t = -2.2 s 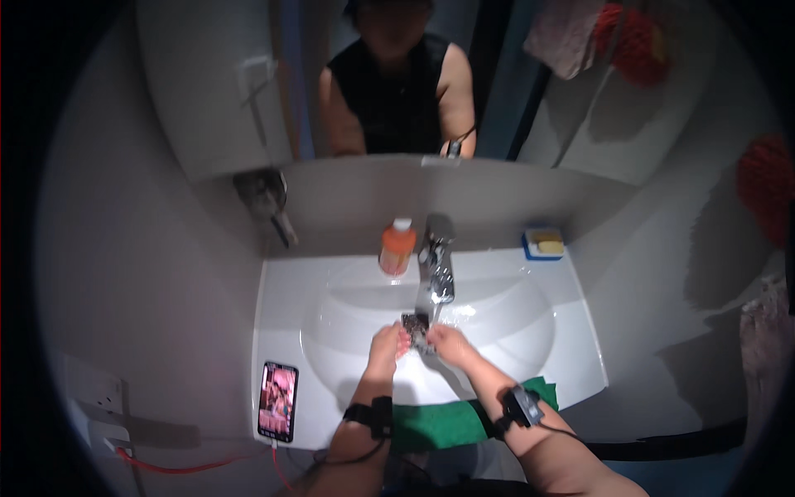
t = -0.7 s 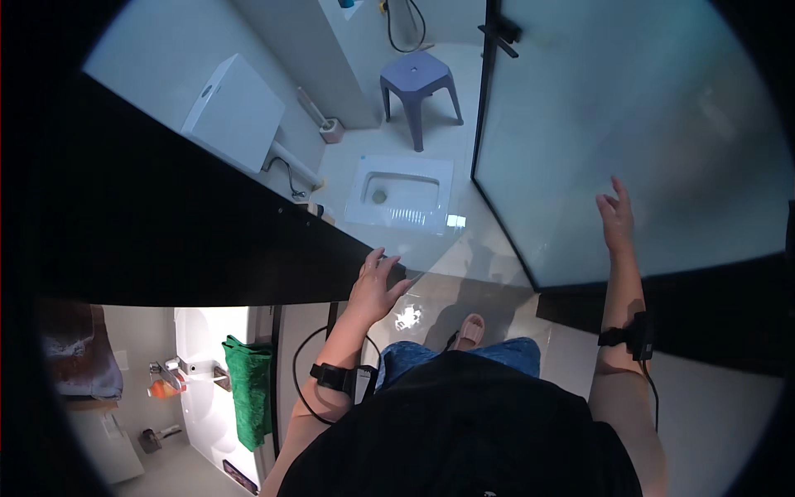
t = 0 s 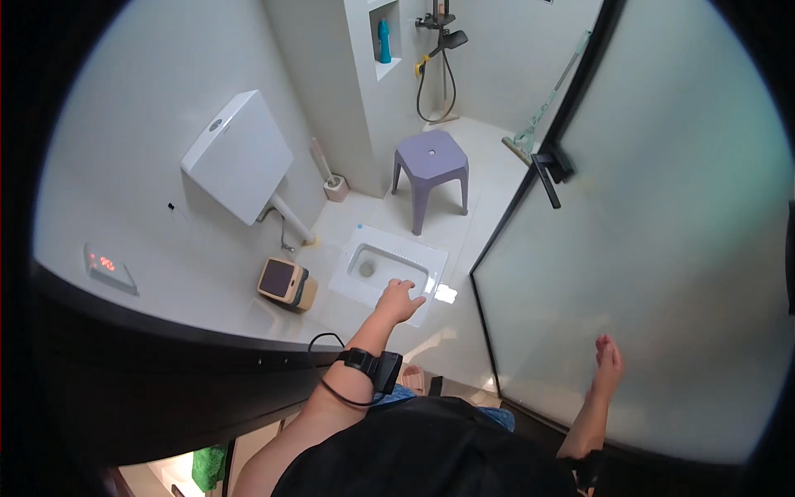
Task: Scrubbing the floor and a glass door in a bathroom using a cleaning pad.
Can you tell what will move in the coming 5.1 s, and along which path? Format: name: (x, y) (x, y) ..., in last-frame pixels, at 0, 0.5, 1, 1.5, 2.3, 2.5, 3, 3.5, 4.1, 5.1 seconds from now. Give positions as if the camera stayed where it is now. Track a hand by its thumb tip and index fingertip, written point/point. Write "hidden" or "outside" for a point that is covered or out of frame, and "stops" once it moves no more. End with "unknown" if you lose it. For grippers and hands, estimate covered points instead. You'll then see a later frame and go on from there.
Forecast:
frosted glass door with black frame: (646, 261) (648, 255) (687, 390) stops
left hand: (423, 301)/(412, 285) (391, 306)/(378, 297) (383, 354)/(372, 353) (391, 411)/(389, 415) (342, 390)/(322, 414) (303, 366)/(302, 405) (288, 385)/(296, 413) (356, 195)/(352, 205) (429, 163)/(429, 181) (442, 158)/(434, 170)
right hand: (608, 345)/(606, 336) (538, 278)/(533, 278) (519, 239)/(518, 241) (424, 202)/(427, 200) (506, 248)/(508, 248) (534, 231)/(537, 228) (543, 182)/(544, 184) (519, 122)/(519, 126) (452, 18)/(453, 20) (451, 23)/(456, 28)

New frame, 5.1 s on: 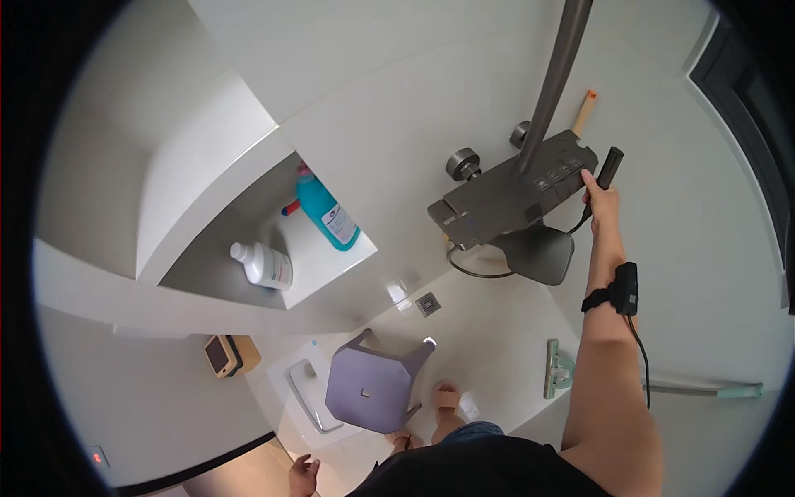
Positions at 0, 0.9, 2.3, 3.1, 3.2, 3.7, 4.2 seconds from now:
black handheld sprayer with coiled hose: (609, 170) (389, 461) (502, 413) (267, 495) (250, 496) (227, 485) (257, 467)
left hand: (315, 461)/(308, 456) (315, 495)/(311, 492) (289, 479)/(289, 482) outside outside outside outside
right hand: (587, 170)/(592, 185) (439, 391)/(448, 391) (523, 399)/(536, 397) (305, 475)/(313, 469) (275, 481)/(278, 471) (241, 469)/(249, 468) (285, 456)/(292, 445)

